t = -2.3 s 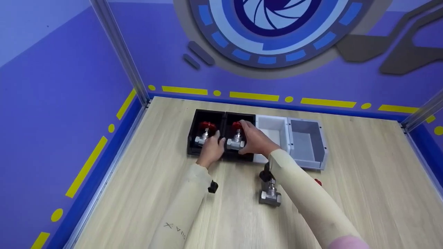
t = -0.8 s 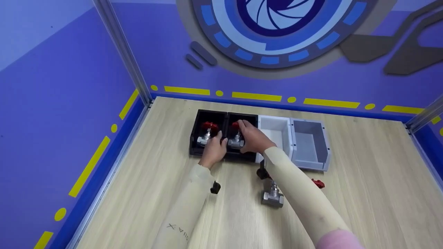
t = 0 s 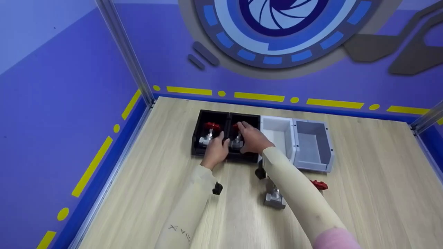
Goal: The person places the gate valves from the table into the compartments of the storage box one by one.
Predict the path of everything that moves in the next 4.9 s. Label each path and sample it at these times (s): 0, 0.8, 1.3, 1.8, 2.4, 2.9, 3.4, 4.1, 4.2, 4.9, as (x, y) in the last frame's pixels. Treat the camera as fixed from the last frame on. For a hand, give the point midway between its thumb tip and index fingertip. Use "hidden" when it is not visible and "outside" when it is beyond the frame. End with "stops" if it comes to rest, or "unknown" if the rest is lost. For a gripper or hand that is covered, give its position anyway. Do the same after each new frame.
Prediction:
right hand: (242, 139) (242, 139) (243, 141) (244, 138) (244, 136) (243, 138) (242, 137) (243, 139) (244, 139) (252, 140)

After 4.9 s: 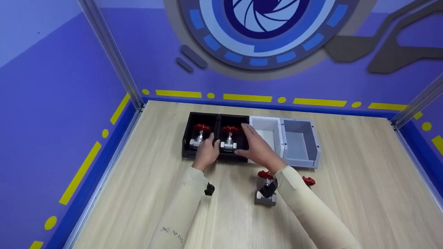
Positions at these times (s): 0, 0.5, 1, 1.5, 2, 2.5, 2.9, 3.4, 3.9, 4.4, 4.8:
left hand: (219, 139) (219, 138) (223, 139) (235, 141) (242, 143) (247, 144) (249, 145) stops
right hand: (241, 139) (251, 142) (261, 149) (269, 156) (272, 170) (272, 184) (273, 190) stops

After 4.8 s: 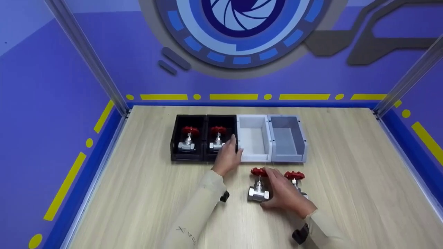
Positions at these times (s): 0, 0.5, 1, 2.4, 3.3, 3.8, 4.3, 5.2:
steel gate valve with red handwheel: (259, 185) (259, 180) (260, 175) (260, 154) (257, 143) (255, 140) (254, 139) (252, 138)
right hand: (264, 187) (266, 183) (266, 177) (266, 157) (263, 146) (262, 143) (259, 142) (257, 140)

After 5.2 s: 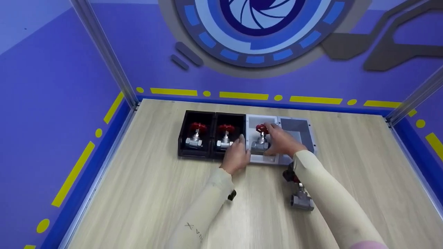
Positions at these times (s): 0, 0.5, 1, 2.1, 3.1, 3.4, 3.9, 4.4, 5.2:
right hand: (266, 141) (264, 141) (261, 141) (264, 142) (265, 141) (265, 141) (265, 141) (264, 143) (275, 146)

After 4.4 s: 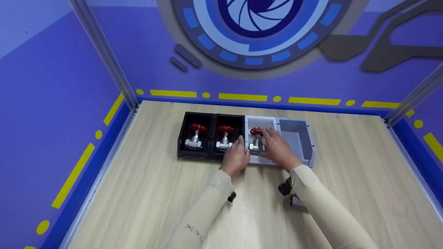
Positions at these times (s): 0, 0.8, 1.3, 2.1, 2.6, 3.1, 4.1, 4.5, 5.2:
steel gate valve with red handwheel: (296, 199) (296, 199) (296, 199) (296, 199) (296, 199) (296, 199) (303, 193) stops
left hand: (247, 145) (247, 145) (249, 144) (266, 146) (271, 146) (273, 148) (280, 149) stops
right hand: (263, 144) (274, 147) (286, 155) (297, 168) (299, 182) (301, 192) (305, 195) stops

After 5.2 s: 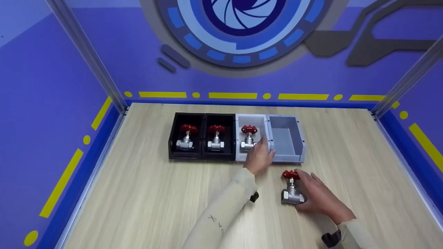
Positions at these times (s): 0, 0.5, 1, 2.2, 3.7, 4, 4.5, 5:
steel gate valve with red handwheel: (292, 187) (292, 187) (291, 182) (293, 161) (291, 147) (291, 145) (290, 142) (289, 140)
right hand: (298, 190) (297, 189) (296, 183) (299, 164) (296, 150) (296, 148) (296, 145) (296, 142)

